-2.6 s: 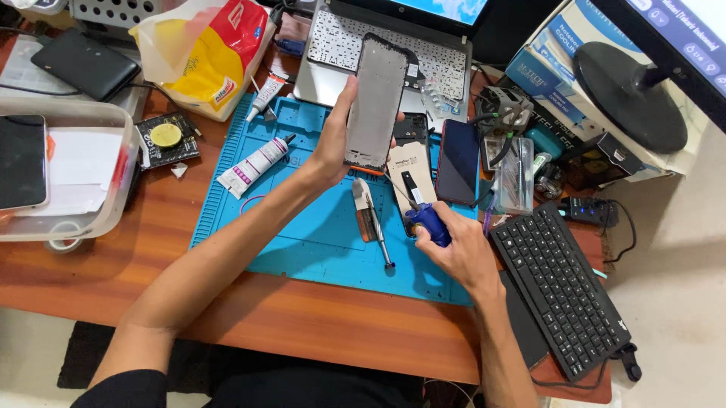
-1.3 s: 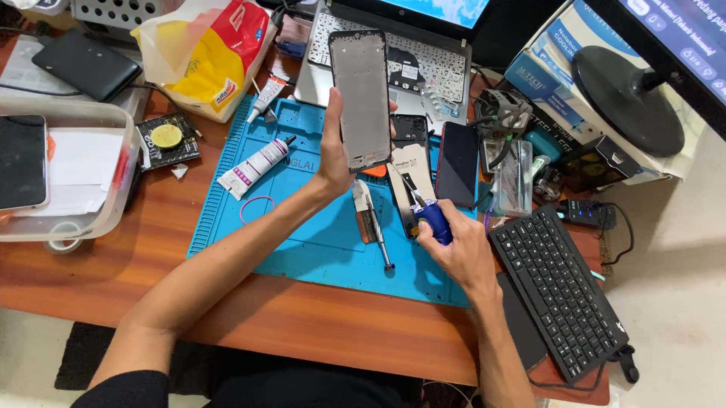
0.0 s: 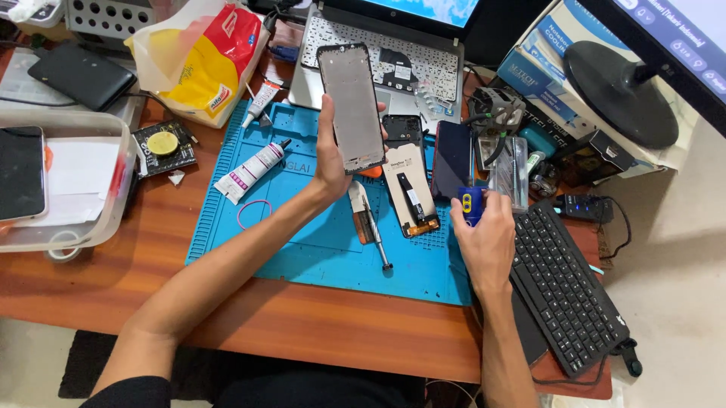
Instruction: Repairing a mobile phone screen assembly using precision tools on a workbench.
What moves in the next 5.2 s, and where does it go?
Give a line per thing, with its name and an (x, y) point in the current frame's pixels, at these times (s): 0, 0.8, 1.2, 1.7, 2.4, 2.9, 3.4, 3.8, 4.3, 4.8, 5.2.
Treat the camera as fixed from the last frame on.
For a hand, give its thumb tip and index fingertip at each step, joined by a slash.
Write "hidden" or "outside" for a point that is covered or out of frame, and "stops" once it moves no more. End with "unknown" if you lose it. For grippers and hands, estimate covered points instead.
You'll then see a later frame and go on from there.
grey phone frame: (351, 108) (361, 123) (360, 123) (352, 123) (323, 152) (335, 156) (336, 157) (337, 159) (343, 163) stops
silver precision screwdriver: (377, 233) (377, 233) (377, 233) (377, 233) (377, 226) (385, 219) (394, 216) (401, 227) (399, 254) (407, 249) (405, 250)
left hand: (322, 99)/(384, 103) (344, 108)/(389, 114) (347, 112)/(388, 117) (351, 120)/(382, 121) (319, 151)/(346, 143) (334, 161)/(346, 152) (342, 152)/(335, 151) (343, 160)/(336, 154) (351, 161)/(343, 153) (348, 164)/(348, 155) (362, 161)/(368, 160)
right hand: (457, 201)/(481, 197) (460, 204)/(493, 189) (475, 199)/(484, 182) (358, 244)/(368, 231) (379, 236)/(376, 216) (384, 227)/(385, 214) (394, 224)/(386, 212) (400, 226)/(389, 203) (374, 247)/(382, 248) (389, 248)/(377, 235) (385, 245)/(378, 233)

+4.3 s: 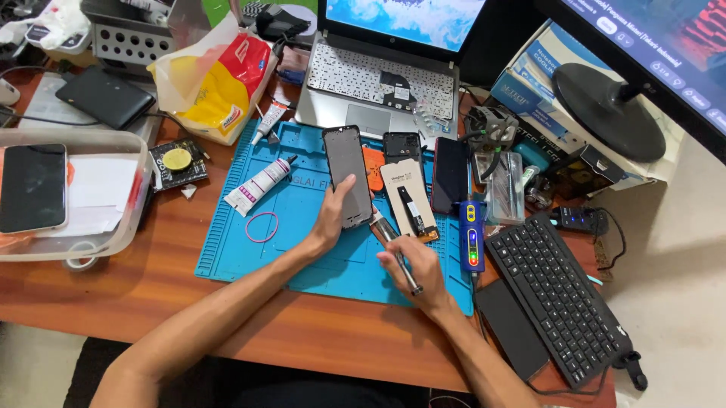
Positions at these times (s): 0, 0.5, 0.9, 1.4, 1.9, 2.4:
silver precision screwdriver: (402, 263) (410, 257) (408, 258) (398, 254) (431, 246) (571, 253)
left hand: (356, 174)/(347, 168) (352, 177)/(353, 169) (366, 174)/(371, 174) (355, 176)/(349, 169) (359, 173)/(348, 170) (355, 177)/(358, 166)
right hand: (377, 256)/(385, 257) (392, 255)/(380, 244) (388, 252)/(382, 242) (376, 244)/(372, 244) (411, 233)/(408, 231) (568, 224)/(517, 212)

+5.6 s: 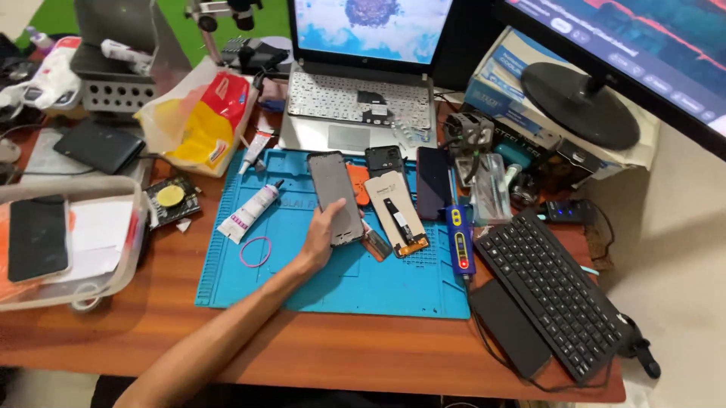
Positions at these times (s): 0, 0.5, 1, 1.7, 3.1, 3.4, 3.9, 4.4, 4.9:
silver precision screwdriver: hidden hidden hidden (384, 268) (378, 265) (381, 262) (389, 261) (372, 266) (367, 270)
left hand: (345, 199)/(356, 205) (351, 199)/(361, 210) (343, 203)/(354, 208) (344, 201)/(345, 196) (326, 193)/(327, 190) (334, 193)/(341, 191) (327, 194)/(349, 191) (347, 204)/(358, 201) (344, 202)/(355, 199)

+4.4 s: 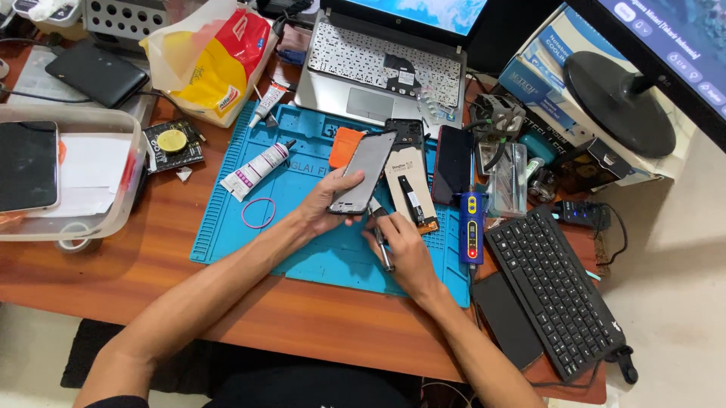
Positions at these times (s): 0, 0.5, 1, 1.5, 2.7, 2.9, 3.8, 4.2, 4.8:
grey phone frame: (364, 172) (360, 173) (353, 160) (354, 159) (342, 164) stops
silver precision screwdriver: (380, 241) (375, 245) (375, 243) (364, 244) (393, 237) (394, 239) (388, 239) stops
left hand: (363, 173)/(372, 172) (360, 170)/(371, 169) (359, 174)/(364, 155) (362, 174)/(359, 149) (363, 190)/(371, 196) stops
right hand: (364, 233)/(366, 227) (353, 241)/(364, 230) (359, 238)/(363, 231) (346, 258)/(353, 236) (385, 220)/(385, 218) (390, 222)/(383, 231) (381, 223)/(381, 233) stops

